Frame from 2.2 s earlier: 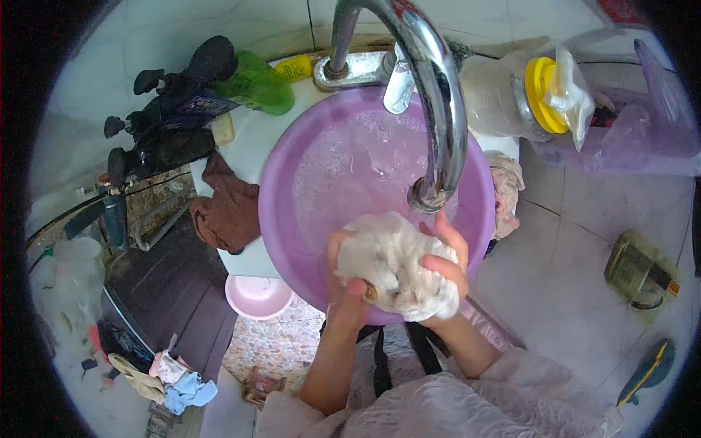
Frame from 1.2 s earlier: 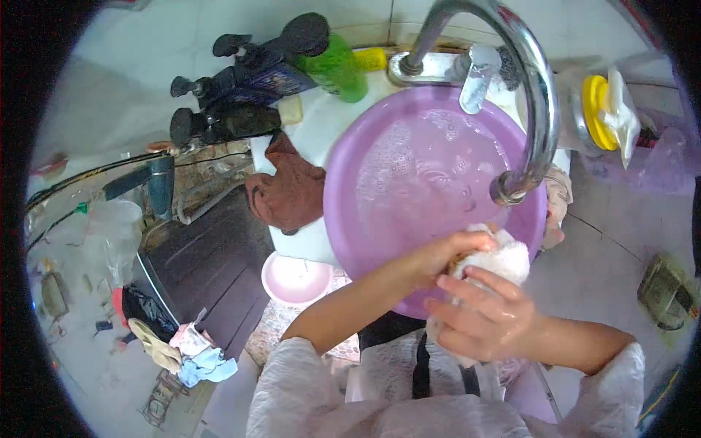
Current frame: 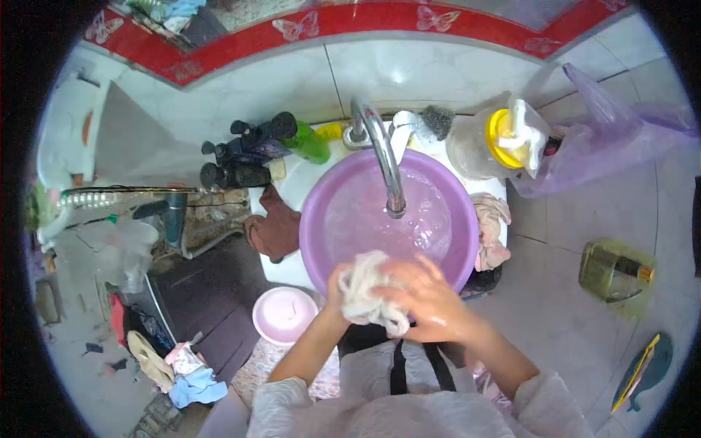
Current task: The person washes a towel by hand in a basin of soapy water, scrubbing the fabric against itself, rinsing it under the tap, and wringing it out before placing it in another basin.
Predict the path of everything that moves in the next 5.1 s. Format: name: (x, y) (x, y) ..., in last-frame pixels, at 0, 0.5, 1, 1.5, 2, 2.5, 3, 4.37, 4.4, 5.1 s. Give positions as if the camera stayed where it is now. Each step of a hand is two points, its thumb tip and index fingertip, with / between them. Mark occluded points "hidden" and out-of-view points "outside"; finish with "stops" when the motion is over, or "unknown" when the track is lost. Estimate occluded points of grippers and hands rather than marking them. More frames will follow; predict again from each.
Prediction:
pink and white towel: (370, 292) (352, 317) (351, 316) hidden hidden hidden hidden hidden hidden hidden
large purple plastic basin: (389, 230) (393, 232) (421, 256) (422, 267) (456, 260) (403, 250) (383, 237) (383, 234) (385, 231) (339, 246)
left hand: (354, 267)/(377, 263) (302, 295)/(340, 281) (312, 307)/(324, 279) unknown
right hand: (397, 320)/(390, 286) (453, 271)/(457, 253) (469, 291)/(471, 271) (456, 292)/(462, 279) (483, 294)/(505, 284) (481, 272)/(483, 248) (460, 248)/(474, 234) (456, 240)/(471, 216) (455, 246)/(470, 222) (435, 260)/(433, 227)

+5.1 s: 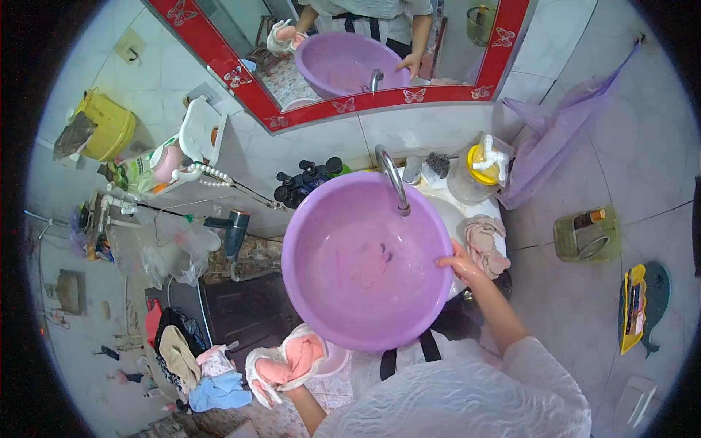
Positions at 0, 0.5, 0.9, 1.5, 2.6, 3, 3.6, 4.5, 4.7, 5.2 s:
pink and white towel: hidden hidden hidden hidden (336, 320) (347, 333) (316, 382) (285, 410) outside outside
large purple plastic basin: (367, 261) (414, 264) (393, 244) (392, 251) (402, 247) stops
right hand: (439, 263)/(436, 241) (479, 260)/(476, 237) (456, 272)/(449, 271) (454, 269)/(454, 255) (370, 336)/(363, 277) (359, 323)/(342, 290) (304, 362)/(283, 354) (427, 368)/(436, 355) outside/(353, 431) outside

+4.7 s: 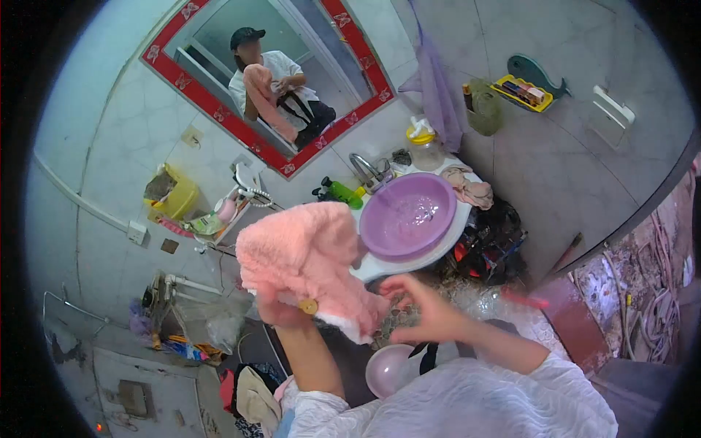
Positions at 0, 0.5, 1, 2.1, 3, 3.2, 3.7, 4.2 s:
pink and white towel: (309, 266) (390, 290) (396, 309) (396, 395) outside outside (392, 276) (407, 234)
left hand: (262, 291)/(268, 243) (292, 306)/(281, 273) (333, 294)/(351, 252) (353, 345)/(374, 307) (250, 392)/(274, 389) (266, 390)/(302, 376) (327, 260)/(368, 208) (440, 300)/(446, 264)
right hand: (389, 329)/(388, 281) (502, 231)/(493, 200) (475, 275)/(471, 229) outside unknown

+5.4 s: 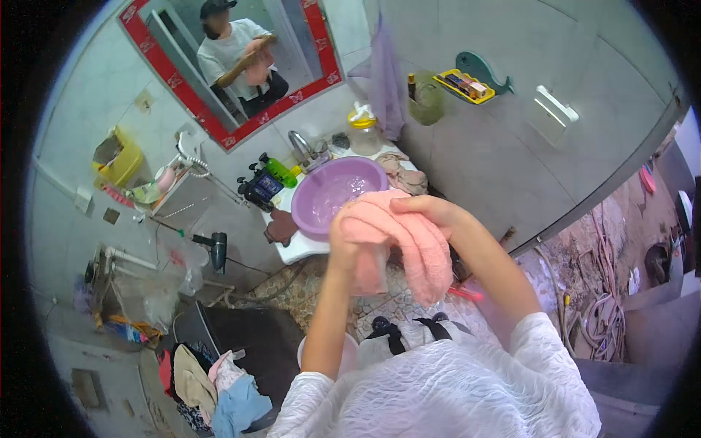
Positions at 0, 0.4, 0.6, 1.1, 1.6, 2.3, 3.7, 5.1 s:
pink and white towel: (394, 239) (359, 237) (345, 231) (359, 238) (381, 248) (362, 251) (418, 224) (383, 260)
left hand: (373, 225)/(378, 209) (319, 222)/(333, 199) (302, 205)/(318, 187) (331, 211)/(345, 198) (345, 262)/(365, 259) (321, 251)/(334, 217) (408, 298)/(413, 245) (379, 227)/(381, 222)
right hand: (395, 200)/(374, 210) (407, 235)/(399, 216) (392, 278)/(378, 219) (369, 301)/(356, 286) (412, 233)/(414, 219) (403, 282)/(398, 254) (403, 231)/(399, 222) (396, 285)/(381, 285)

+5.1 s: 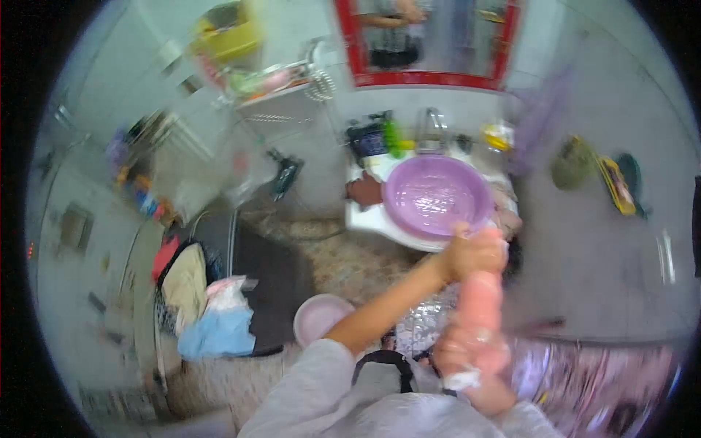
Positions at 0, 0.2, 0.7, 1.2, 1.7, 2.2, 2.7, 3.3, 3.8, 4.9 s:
pink and white towel: (480, 304) (497, 291) (498, 274) (466, 295) (478, 264) (455, 265) (446, 274) (419, 282) (441, 290) (490, 244)
left hand: (484, 265)/(490, 263) (510, 261)/(506, 261) (507, 252)/(502, 249) (468, 263)/(472, 264) (459, 279)/(486, 241) (436, 215)/(440, 226) (416, 238)/(427, 234) (411, 272)/(409, 253) (435, 268)/(442, 253) (456, 257)/(446, 226)
right hand: (488, 341)/(474, 333) (515, 318)/(505, 314) (515, 292)/(504, 290) (475, 332)/(451, 315) (461, 318)/(473, 283) (468, 289)/(461, 272) (470, 293)/(465, 278) (408, 336)/(397, 311) (434, 339)/(401, 332) (508, 255)/(508, 240)

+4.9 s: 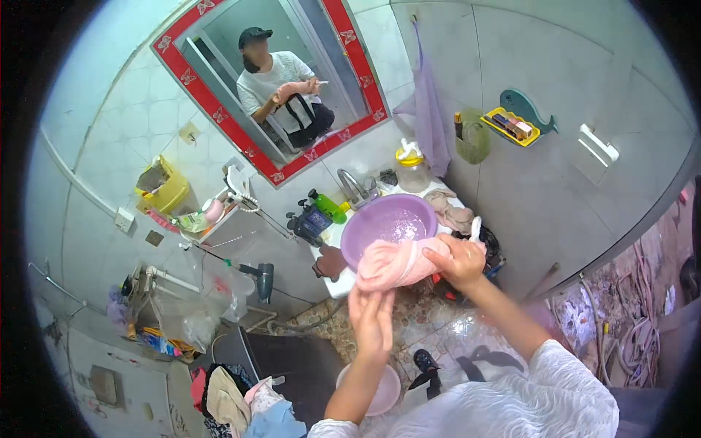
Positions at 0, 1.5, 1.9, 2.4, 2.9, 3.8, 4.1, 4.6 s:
pink and white towel: (407, 262) (417, 346) (438, 290) (438, 286) (443, 290) (421, 277) (421, 290) (434, 321)
left hand: (373, 290)/(367, 268) (427, 326)/(425, 325) (424, 321)/(419, 285) (436, 328)/(448, 311) (451, 319)/(438, 293) (412, 279)/(399, 263) (408, 261)/(410, 259) (460, 284)/(464, 291)
right hand: (436, 258)/(421, 250) (408, 362)/(398, 357) (443, 264)/(450, 249) (443, 257)/(434, 256) (449, 273)/(445, 262) (440, 293)/(443, 277) (428, 323)/(429, 303) (443, 356)/(409, 330)

